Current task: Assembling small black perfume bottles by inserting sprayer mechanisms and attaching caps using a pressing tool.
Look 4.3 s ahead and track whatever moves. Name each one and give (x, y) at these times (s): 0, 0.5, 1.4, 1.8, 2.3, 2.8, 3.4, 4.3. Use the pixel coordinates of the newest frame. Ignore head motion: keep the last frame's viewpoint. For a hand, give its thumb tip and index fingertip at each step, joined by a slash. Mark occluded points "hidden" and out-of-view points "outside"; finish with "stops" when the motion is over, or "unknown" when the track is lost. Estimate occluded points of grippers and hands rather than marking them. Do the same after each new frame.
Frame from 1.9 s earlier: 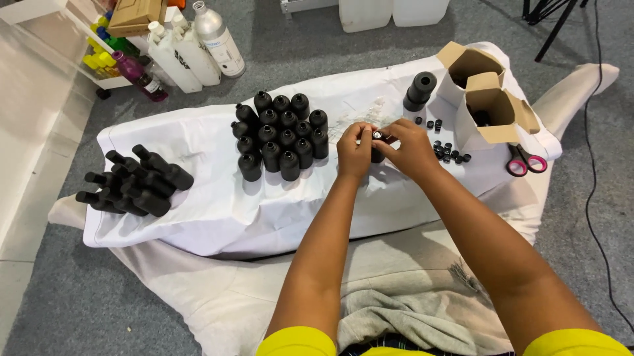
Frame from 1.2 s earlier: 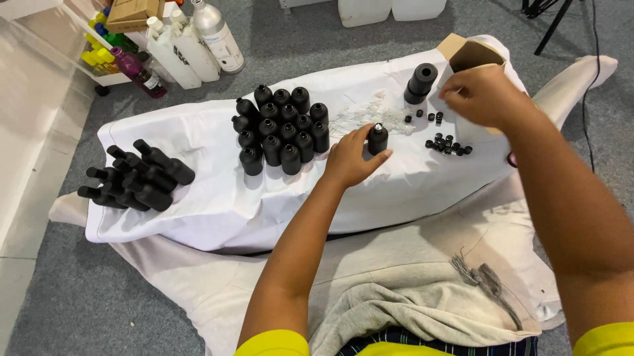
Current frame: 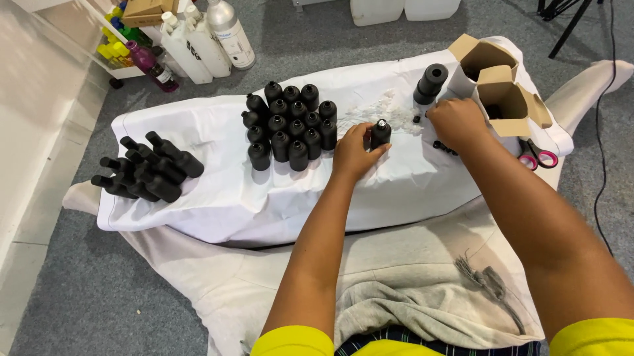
right hand: (444, 114)/(442, 123) (411, 110)/(409, 107) (378, 121)/(381, 116) (379, 119)/(380, 116) (381, 122)/(378, 117) (381, 121)/(376, 116) (380, 125)/(375, 120) (379, 122)/(378, 122)

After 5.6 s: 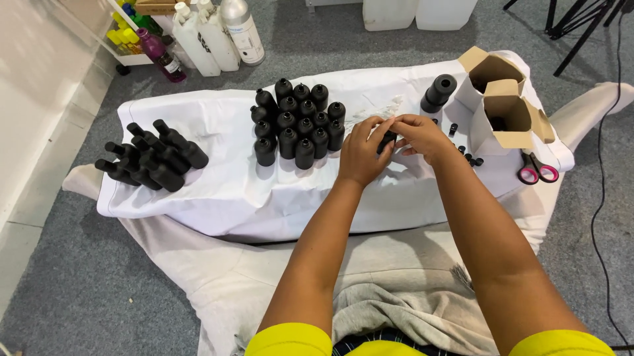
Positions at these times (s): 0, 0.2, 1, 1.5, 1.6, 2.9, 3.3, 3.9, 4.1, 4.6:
left hand: (392, 143)/(393, 118) (391, 140)/(392, 118) (391, 141)/(392, 124) (391, 142)/(393, 124) (391, 142)/(393, 123) (394, 147)/(383, 127) stops
right hand: (388, 126)/(388, 128) (387, 126)/(388, 128) (388, 126)/(389, 129) (389, 124)/(389, 129) (389, 126)/(389, 129) (428, 111)/(425, 105) (493, 125)/(496, 120) (502, 127)/(494, 121) stops

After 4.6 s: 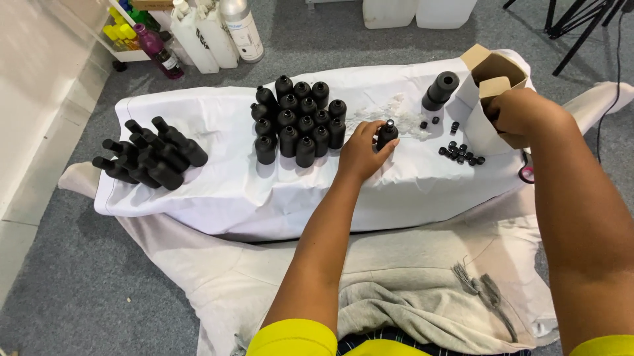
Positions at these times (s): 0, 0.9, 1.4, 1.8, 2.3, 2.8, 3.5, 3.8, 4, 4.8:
black bottle cap: hidden (409, 109) (399, 114) (396, 116) (396, 117) (396, 118) (405, 118) (405, 117) (406, 121) (399, 131)
left hand: (395, 142)/(385, 124) (394, 150)/(385, 128) (396, 146)/(387, 123) (392, 144)/(383, 120) (391, 145)/(382, 124) (390, 146)/(381, 125) (393, 142)/(383, 117) (381, 123)/(384, 122) (374, 116)/(384, 126) (372, 125)/(379, 129)
right hand: (506, 127)/(491, 122) (410, 115)/(410, 102) (407, 115)/(402, 106) (407, 117)/(396, 106) (401, 119)/(396, 108) (398, 120)/(397, 107) (410, 120)/(408, 109) (409, 122)/(409, 111) (409, 124)/(411, 115) (401, 116)/(405, 141)

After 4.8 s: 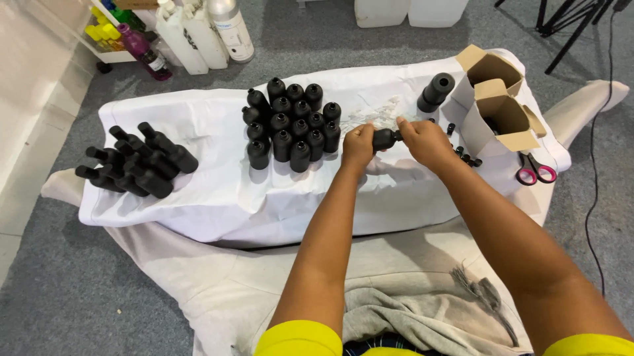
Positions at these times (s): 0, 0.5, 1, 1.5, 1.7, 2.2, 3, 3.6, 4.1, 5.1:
left hand: (372, 129)/(379, 133) (370, 127)/(378, 136) (377, 131)/(381, 139) (377, 129)/(384, 135) (375, 129)/(383, 136) (375, 130)/(381, 138) (388, 132)/(386, 138) (403, 154)/(393, 145) (406, 155)/(393, 154) (404, 151)/(392, 153)
right hand: (401, 121)/(405, 146) (383, 120)/(401, 133) (381, 132)/(402, 136) (400, 125)/(405, 143) (391, 117)/(404, 138) (394, 122)/(398, 135) (401, 134)/(410, 144) (395, 120)/(405, 135) (384, 93)/(385, 110) (394, 83)/(383, 107)

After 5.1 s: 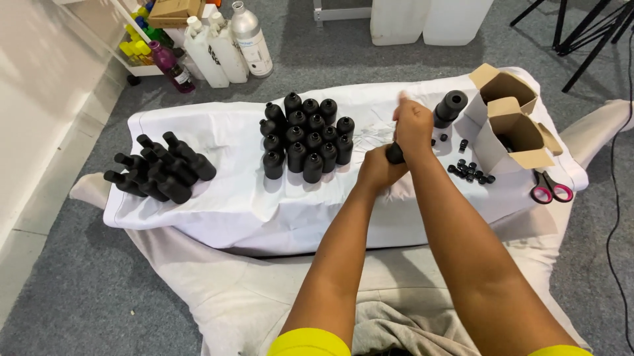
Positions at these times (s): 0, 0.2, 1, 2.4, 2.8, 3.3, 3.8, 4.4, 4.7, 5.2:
black perfume bottle: (394, 153) (394, 154) (387, 152) (389, 152) (384, 152) (396, 158) (390, 159) (396, 157) (396, 155) (387, 139)
black bottle cap: (403, 137) (402, 137) hidden (398, 132) (396, 131) (403, 143) (404, 145) (405, 148) (405, 144) (394, 120)
left hand: (413, 163)/(401, 165) (417, 165)/(404, 177) (402, 160)/(397, 160) (403, 163)/(399, 169) (398, 163)/(394, 165) (404, 174)/(397, 180) (408, 170)/(398, 178) (408, 171)/(399, 154) (408, 165)/(399, 149) (397, 155)/(386, 132)
right hand: (404, 97)/(393, 120) (385, 116)/(378, 125) (409, 100)/(397, 121) (382, 135)/(380, 147) (384, 123)/(383, 142) (387, 116)/(388, 131) (401, 97)/(386, 122) (425, 103)/(398, 115) (451, 103)/(413, 113) (440, 93)/(412, 97)

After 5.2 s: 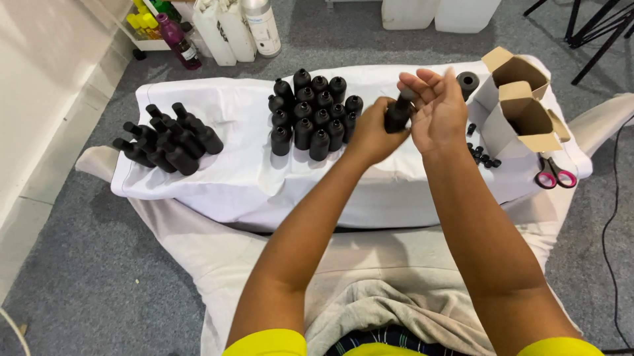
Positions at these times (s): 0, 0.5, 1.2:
black perfume bottle: (397, 116) (309, 99) (221, 146)
black bottle cap: (405, 97) (301, 76) (211, 129)
left hand: (407, 132)/(396, 109) (325, 114)/(305, 89) (237, 161)/(214, 120)
right hand: (454, 68)/(424, 72) (336, 95)/(323, 84) (244, 157)/(230, 135)

